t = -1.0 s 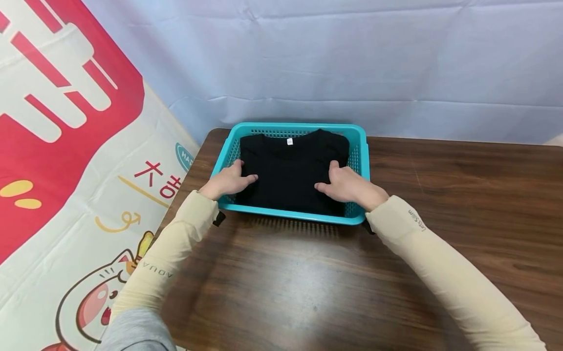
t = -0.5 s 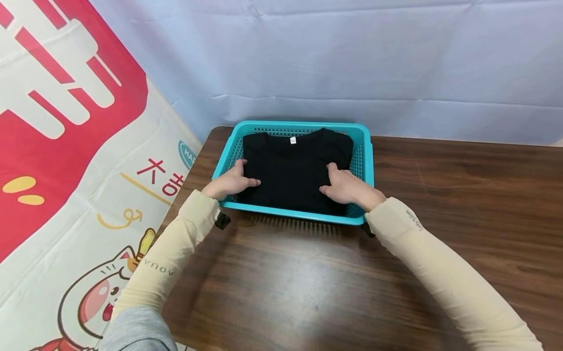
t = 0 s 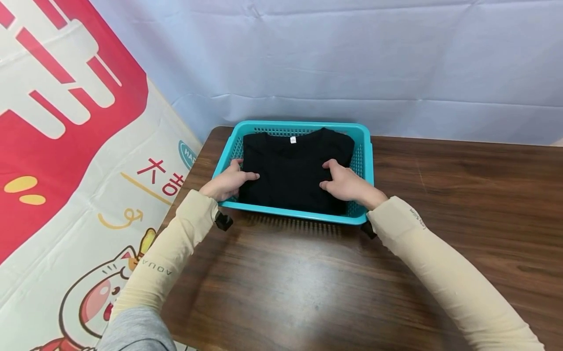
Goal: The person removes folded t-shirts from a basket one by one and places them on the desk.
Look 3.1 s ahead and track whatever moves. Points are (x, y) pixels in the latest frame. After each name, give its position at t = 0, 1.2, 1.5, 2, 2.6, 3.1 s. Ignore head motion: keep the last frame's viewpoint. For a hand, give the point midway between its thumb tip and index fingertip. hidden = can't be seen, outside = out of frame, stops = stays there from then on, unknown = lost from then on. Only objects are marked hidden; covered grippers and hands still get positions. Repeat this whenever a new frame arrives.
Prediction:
left hand: (257, 166) (259, 170) (260, 167) (263, 171) (266, 183) (265, 170)
right hand: (328, 174) (339, 158) (325, 178) (328, 189) (327, 165) (332, 175)

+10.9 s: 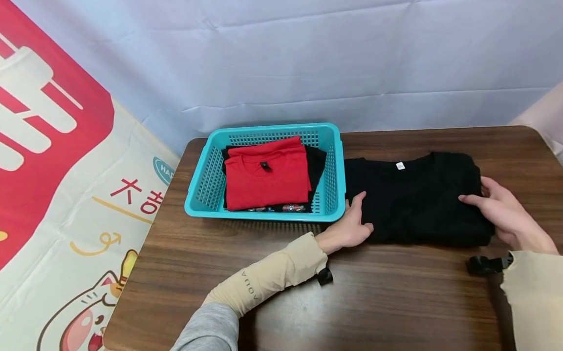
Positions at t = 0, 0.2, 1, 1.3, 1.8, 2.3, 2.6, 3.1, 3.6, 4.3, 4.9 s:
plain black folded t-shirt: (413, 201) (413, 203) (405, 192) (406, 190) (409, 189) stops
left hand: (375, 207) (374, 210) (366, 199) (368, 200) (370, 199) (372, 202) (376, 207) (391, 222) (326, 182) (250, 165) (244, 172)
right hand: (463, 185) (473, 191) (467, 185) (467, 183) (472, 182) (475, 182) (475, 182) (452, 165) (378, 151) (308, 165) (307, 173)

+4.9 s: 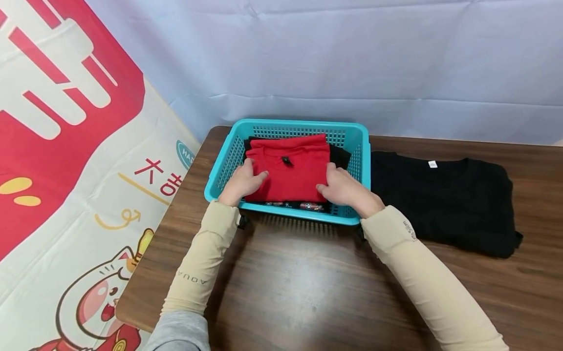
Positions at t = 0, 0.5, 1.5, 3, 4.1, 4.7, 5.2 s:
left hand: (266, 166) (263, 167) (263, 169) (275, 175) (262, 168) (263, 169) (268, 172)
right hand: (330, 173) (325, 183) (323, 175) (322, 176) (322, 165) (326, 158) (319, 174)

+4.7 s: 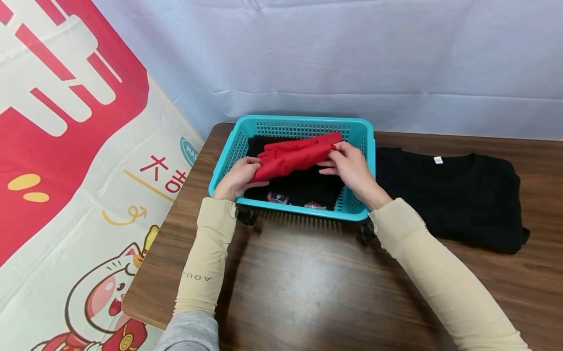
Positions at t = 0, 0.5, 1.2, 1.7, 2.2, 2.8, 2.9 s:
red folded t-shirt: (296, 158) (295, 173) (299, 177) (299, 177) (303, 173) (302, 168) hidden
left hand: (269, 163) (274, 166) (289, 179) (288, 178) (289, 170) (288, 160) unknown
right hand: (333, 150) (326, 166) (322, 176) (323, 174) (326, 169) (328, 160) unknown

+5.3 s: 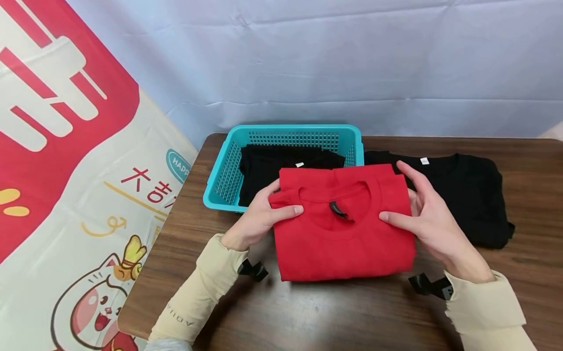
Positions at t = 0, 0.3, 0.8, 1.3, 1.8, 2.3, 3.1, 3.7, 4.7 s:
red folded t-shirt: (344, 224) (348, 235) (356, 258) (353, 267) (341, 273) (333, 276) (322, 275) (317, 273) (317, 273)
left hand: (307, 194) (313, 206) (319, 232) (318, 240) (310, 244) (306, 249) (296, 244) (291, 241) (280, 243)
right hand: (394, 188) (402, 201) (405, 230) (403, 241) (390, 250) (380, 254) (365, 248) (361, 244) (370, 243)

